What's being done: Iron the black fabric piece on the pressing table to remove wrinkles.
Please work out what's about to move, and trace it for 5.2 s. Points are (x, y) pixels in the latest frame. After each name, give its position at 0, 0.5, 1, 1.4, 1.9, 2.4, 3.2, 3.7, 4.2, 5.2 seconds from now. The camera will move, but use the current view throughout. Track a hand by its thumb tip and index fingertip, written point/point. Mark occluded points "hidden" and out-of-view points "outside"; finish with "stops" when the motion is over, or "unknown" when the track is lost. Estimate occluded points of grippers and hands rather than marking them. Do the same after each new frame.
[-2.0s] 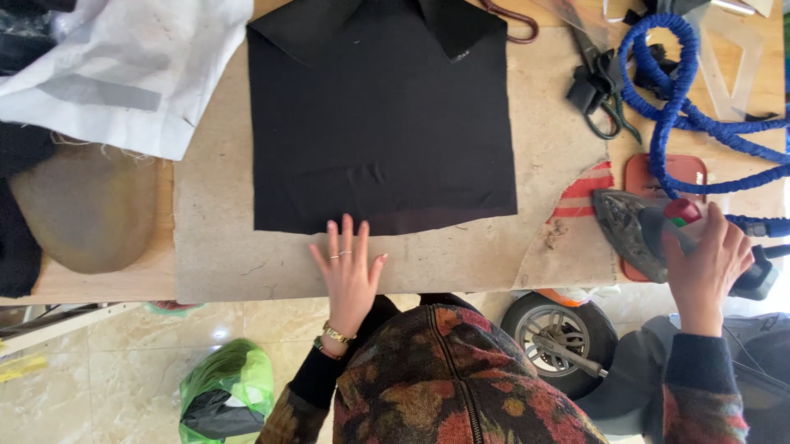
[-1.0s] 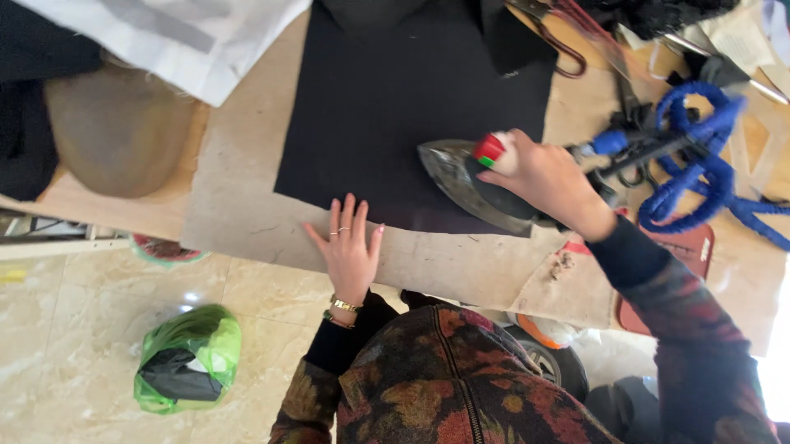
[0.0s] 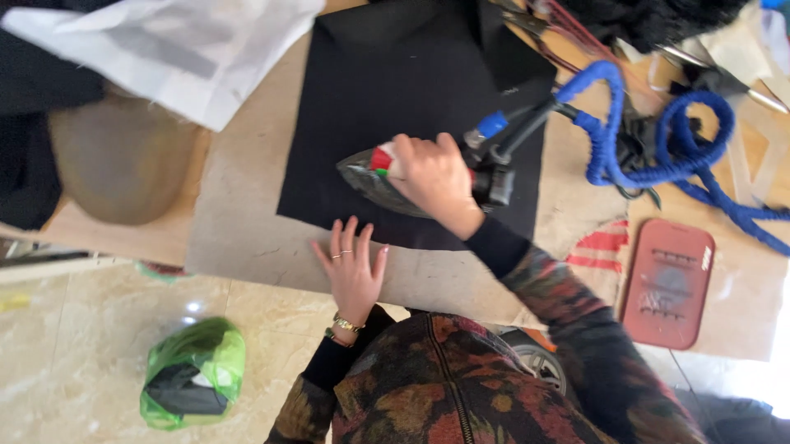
narrow black fabric strip: (637, 139) (637, 139) (645, 143) (728, 132) (666, 198) (507, 267) (455, 253) (442, 248) (433, 242) (436, 243)
left hand: (386, 246)/(371, 228) (385, 236)/(369, 218) (392, 234)/(376, 217) (401, 230)/(387, 213) (437, 252)/(435, 230) (508, 283)/(500, 257) (395, 255)/(384, 248) (375, 242)/(366, 241) (374, 233)/(368, 233) (366, 235)/(351, 222)
right hand: (400, 169)/(403, 151) (657, 152)/(652, 153) (686, 134)/(673, 135) (773, 154)/(763, 152) (703, 185)/(701, 186) (515, 246)/(513, 247) (515, 261)/(517, 242) (498, 253)/(500, 236) (485, 249)/(498, 235) (513, 260)/(515, 236)

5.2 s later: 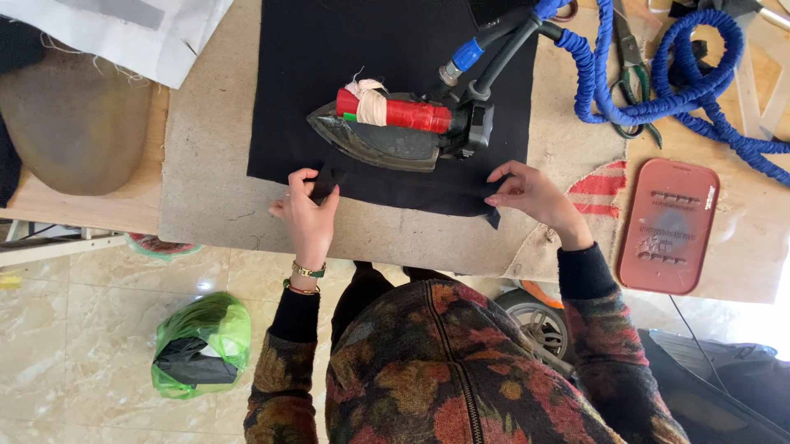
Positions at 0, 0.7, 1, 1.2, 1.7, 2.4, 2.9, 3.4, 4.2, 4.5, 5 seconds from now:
steam iron with red handle: (390, 126) (390, 126) (390, 126) (390, 126) (390, 126) (390, 126) (389, 125) (396, 132) (480, 161) (486, 173) (484, 171)
left hand: (334, 191)/(316, 177) (332, 189)/(315, 176) (334, 189)/(316, 176) (334, 189)/(316, 175) (336, 190)/(317, 174) (335, 194)/(311, 175) (329, 193)/(304, 175) (403, 227)/(388, 196) (405, 225)/(388, 199) (406, 223)/(388, 199) (409, 231)/(393, 206)
right hand: (486, 205)/(489, 181) (499, 199)/(507, 197) (498, 192)/(506, 186) (500, 194)/(508, 176) (522, 190)/(528, 183) (527, 187)/(533, 174) (397, 145)/(394, 88) (372, 130)/(383, 109) (477, 165)/(481, 141) (485, 183)/(481, 156) (484, 182)/(481, 156)

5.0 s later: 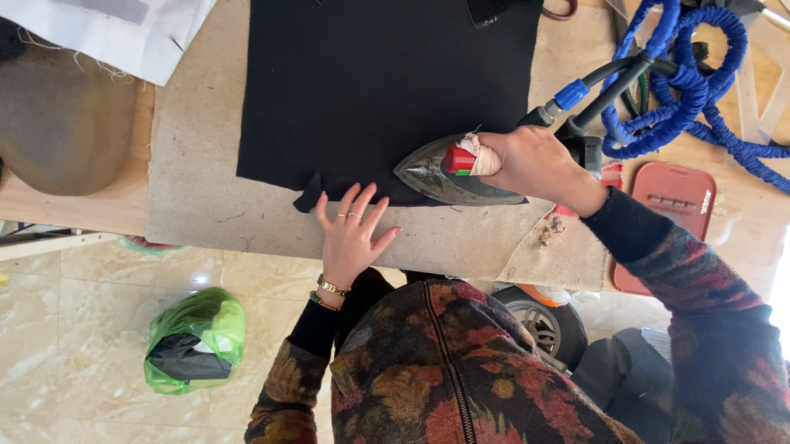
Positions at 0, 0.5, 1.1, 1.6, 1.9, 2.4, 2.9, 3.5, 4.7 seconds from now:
steam iron with red handle: (479, 166) (478, 175) (476, 176) (476, 172) (494, 149) (494, 167) (485, 179) (487, 179) (499, 180)
narrow black fabric strip: (389, 195) (382, 194) (376, 193) (386, 195) (402, 195) (401, 197) (383, 195) (364, 189) (371, 189)
left hand: (401, 226)/(385, 201) (406, 229)/(393, 202) (408, 233)/(396, 203) (406, 230)/(394, 202) (406, 230)/(395, 201) (405, 230)/(392, 200) (382, 221)/(369, 199) (307, 191)/(301, 196) (324, 201)/(301, 183)
right hand: (478, 177)/(476, 151) (476, 184)/(474, 163) (477, 173)/(485, 171) (473, 171)/(486, 165) (496, 150)/(507, 135) (498, 176)/(505, 154) (482, 182)/(491, 163) (480, 178)/(501, 170) outside

